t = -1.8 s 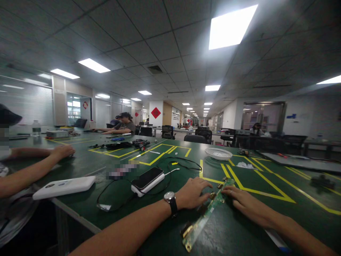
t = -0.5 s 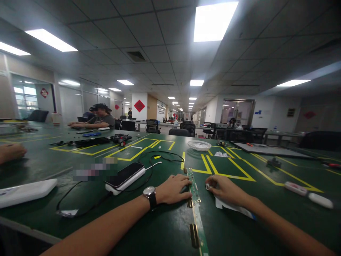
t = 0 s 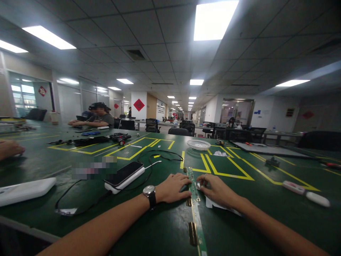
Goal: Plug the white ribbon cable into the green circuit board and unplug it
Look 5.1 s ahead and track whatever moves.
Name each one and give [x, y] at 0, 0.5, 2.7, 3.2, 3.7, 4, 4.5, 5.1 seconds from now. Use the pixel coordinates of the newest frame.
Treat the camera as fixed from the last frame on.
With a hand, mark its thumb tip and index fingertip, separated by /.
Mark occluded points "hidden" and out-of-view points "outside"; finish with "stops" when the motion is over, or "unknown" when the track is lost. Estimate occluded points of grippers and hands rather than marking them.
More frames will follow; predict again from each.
long green circuit board: [194, 198] [193, 199] [200, 175] [200, 179] [193, 187] [190, 193] [189, 191] [190, 188]
short white ribbon cable: [200, 185] [200, 186] hidden hidden [219, 178] [219, 178] [212, 180] [192, 177]

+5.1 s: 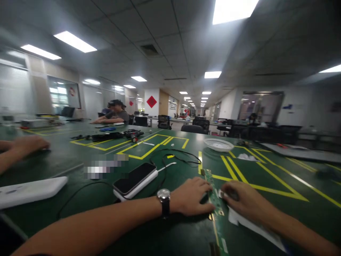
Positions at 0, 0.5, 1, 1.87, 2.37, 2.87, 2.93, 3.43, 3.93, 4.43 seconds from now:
long green circuit board: [216, 206] [217, 213] [217, 214] [217, 193] [230, 184] [218, 193] [218, 193] [219, 202] [221, 209] [219, 212]
short white ribbon cable: [223, 195] [226, 197] [227, 197] hidden hidden hidden hidden hidden [253, 198] [245, 201]
left hand: [218, 214]/[217, 193] [218, 211]/[217, 194] [217, 212]/[220, 196] [206, 181]/[210, 175] [210, 190]/[213, 182] [206, 182]/[211, 179] [206, 184]/[210, 180] [211, 192]/[218, 186] [223, 222]/[225, 201] [217, 211]/[222, 200]
right hand: [227, 198]/[224, 197] [227, 200]/[223, 199] [227, 201]/[225, 202] [240, 191]/[232, 187] unknown

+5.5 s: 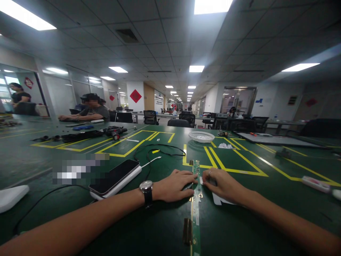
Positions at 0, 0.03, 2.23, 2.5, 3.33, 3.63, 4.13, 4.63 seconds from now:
long green circuit board: [196, 196] [196, 196] [195, 185] [200, 190] [198, 200] [198, 198] [197, 199] [197, 192]
short white ribbon cable: [203, 181] [203, 181] [229, 178] [228, 178] [212, 180] [204, 182] [204, 182] hidden
left hand: [195, 194]/[201, 185] [195, 194]/[201, 185] [197, 194]/[200, 174] [199, 200]/[202, 183] [198, 194]/[200, 183] [198, 194]/[200, 183] [197, 195]/[200, 184] [192, 176]/[196, 171]
right hand: [206, 183]/[205, 184] [206, 183]/[205, 184] [211, 191]/[201, 182] [224, 181]/[221, 177] [212, 182]/[211, 181] [206, 185]/[206, 183] [206, 185]/[203, 183] [213, 186]/[198, 187]

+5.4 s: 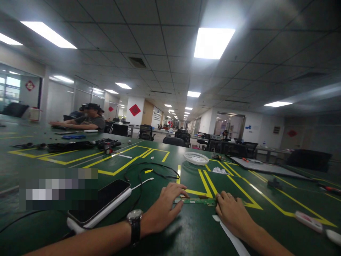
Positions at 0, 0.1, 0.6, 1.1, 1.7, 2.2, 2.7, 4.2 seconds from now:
long green circuit board: [198, 201] [198, 201] [197, 201] [194, 223] [196, 232] [197, 232] [195, 230] [211, 197]
short white ribbon cable: hidden hidden hidden [232, 216] [218, 214] [203, 216] [201, 217] [247, 218]
left hand: [182, 203]/[189, 199] [182, 203]/[190, 199] [178, 192]/[183, 191] [186, 218]/[193, 204] [191, 234]/[199, 220] [191, 234]/[200, 220] [192, 232]/[200, 221] [186, 208]/[191, 202]
right hand: [217, 202]/[215, 198] [218, 204]/[215, 198] [217, 207]/[211, 201] [208, 227]/[193, 220] [221, 217]/[215, 215] [203, 221]/[199, 214] [204, 221]/[202, 221] [240, 203]/[233, 203]

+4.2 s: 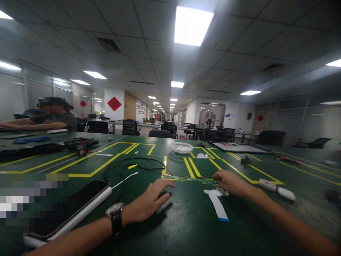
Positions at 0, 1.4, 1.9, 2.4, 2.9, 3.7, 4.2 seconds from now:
long green circuit board: [194, 180] [195, 180] [198, 181] [196, 182] [186, 186] [179, 210] [176, 206]
short white ribbon cable: [222, 191] [222, 191] [222, 191] [222, 191] [222, 191] [222, 191] [216, 187]
left hand: [169, 194]/[175, 188] [170, 205]/[176, 195] [170, 206]/[177, 195] [170, 206]/[177, 196] [163, 182]/[168, 182] [175, 218]/[183, 198] [173, 209]/[177, 197]
right hand: [218, 181]/[213, 181] [212, 182]/[211, 180] [206, 187]/[208, 184] [207, 190]/[206, 182] [200, 190]/[197, 182] [194, 203]/[184, 200] [214, 187]/[214, 187]

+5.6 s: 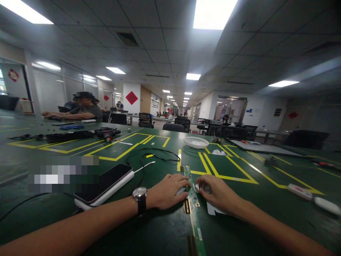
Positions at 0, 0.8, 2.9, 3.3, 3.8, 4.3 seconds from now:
long green circuit board: [193, 200] [191, 199] [201, 172] [197, 178] [187, 190] [186, 193]
short white ribbon cable: [199, 188] [196, 189] hidden hidden [230, 183] hidden
left hand: [189, 195]/[194, 189] [189, 197]/[193, 189] [183, 176]/[187, 176] [183, 179]/[186, 178] [180, 176]/[184, 174] [191, 206]/[192, 187]
right hand: [199, 190]/[195, 186] [198, 190]/[195, 189] [215, 176]/[210, 175] [206, 187]/[198, 181] [208, 194]/[195, 184] [207, 192]/[200, 187]

